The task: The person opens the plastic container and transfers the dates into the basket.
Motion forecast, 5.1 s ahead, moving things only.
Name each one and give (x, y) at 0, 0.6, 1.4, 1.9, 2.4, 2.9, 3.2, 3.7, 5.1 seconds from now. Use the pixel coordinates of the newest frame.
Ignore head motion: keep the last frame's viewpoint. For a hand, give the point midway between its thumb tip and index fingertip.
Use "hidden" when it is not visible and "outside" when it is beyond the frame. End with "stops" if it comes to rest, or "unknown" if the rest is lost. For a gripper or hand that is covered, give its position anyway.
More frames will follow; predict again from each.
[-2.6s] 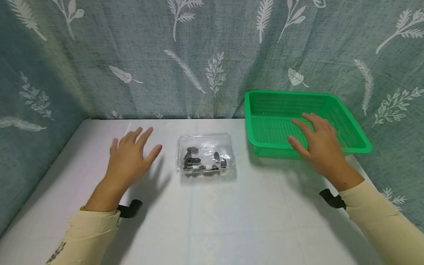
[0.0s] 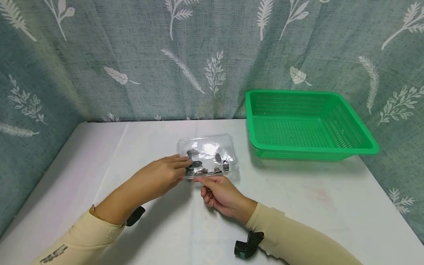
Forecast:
left hand: (178, 176) (174, 177) (201, 172) (225, 166) (225, 166) (227, 167) (226, 159) (188, 117) (176, 150)
right hand: (190, 179) (191, 179) (206, 184) (230, 173) (231, 173) (230, 173) (230, 173) (231, 172) (228, 186)

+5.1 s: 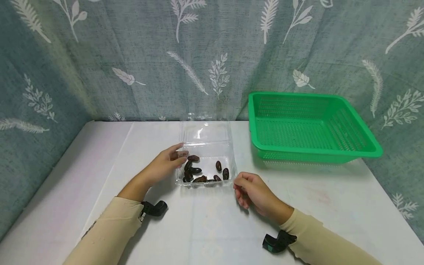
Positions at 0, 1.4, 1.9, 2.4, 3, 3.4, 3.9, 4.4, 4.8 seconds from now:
clear plastic clamshell container: (207, 158) (212, 164) stops
dark brown date: (196, 171) (196, 171) (199, 174) (200, 177) (199, 173) (202, 158) (232, 123) (260, 115) (262, 133)
left hand: (179, 149) (185, 160) stops
right hand: (229, 186) (197, 164) (196, 177) (198, 179) (200, 173) (205, 157) (235, 124) (261, 116) (263, 132)

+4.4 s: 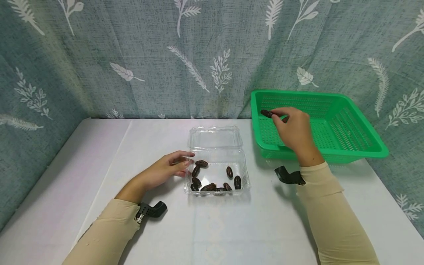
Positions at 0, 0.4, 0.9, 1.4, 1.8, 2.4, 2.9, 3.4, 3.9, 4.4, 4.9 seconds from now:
dark brown date: (267, 113) (268, 132) (267, 139) hidden hidden hidden hidden hidden hidden hidden hidden
dark brown date: (209, 188) (209, 188) (209, 188) (209, 188) (209, 188) (209, 188) (207, 188) (207, 188) (206, 188) (205, 186) (205, 176)
right hand: (265, 114) (266, 131) (263, 136) (255, 124) (233, 130) (203, 171) (203, 186) (205, 187) (204, 187) (204, 184) (203, 173)

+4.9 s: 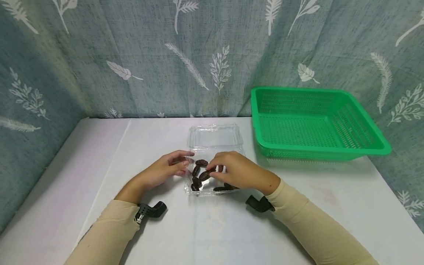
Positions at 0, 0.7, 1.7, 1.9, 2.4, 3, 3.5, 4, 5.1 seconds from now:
dark brown date: (205, 176) (222, 134) (265, 113) (266, 124) (267, 135) (265, 140) (265, 140) (265, 140) hidden
right hand: (202, 173) (222, 135) (264, 113) (263, 121) (261, 131) (259, 130) (245, 125) (209, 157) (211, 189)

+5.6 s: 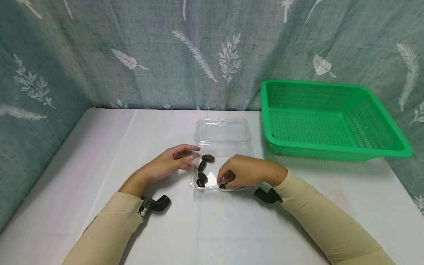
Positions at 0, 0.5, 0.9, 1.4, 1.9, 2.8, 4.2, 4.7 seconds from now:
dark brown date: (224, 185) (223, 180) (223, 178) (225, 168) (249, 130) (274, 119) hidden (274, 132)
right hand: (218, 186) (216, 179) (217, 180) (218, 169) (242, 133) (267, 118) (253, 117) (226, 140)

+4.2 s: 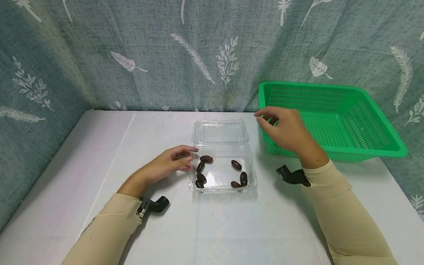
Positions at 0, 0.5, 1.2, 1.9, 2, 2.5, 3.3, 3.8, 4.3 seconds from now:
dark brown date: (236, 165) (236, 165) (236, 165) (233, 166) (234, 167) (233, 167) (240, 152) (260, 122) (275, 122)
right hand: (250, 118) (224, 141) (224, 160) (227, 164) (227, 166) (226, 167) (234, 153) (256, 123) (271, 122)

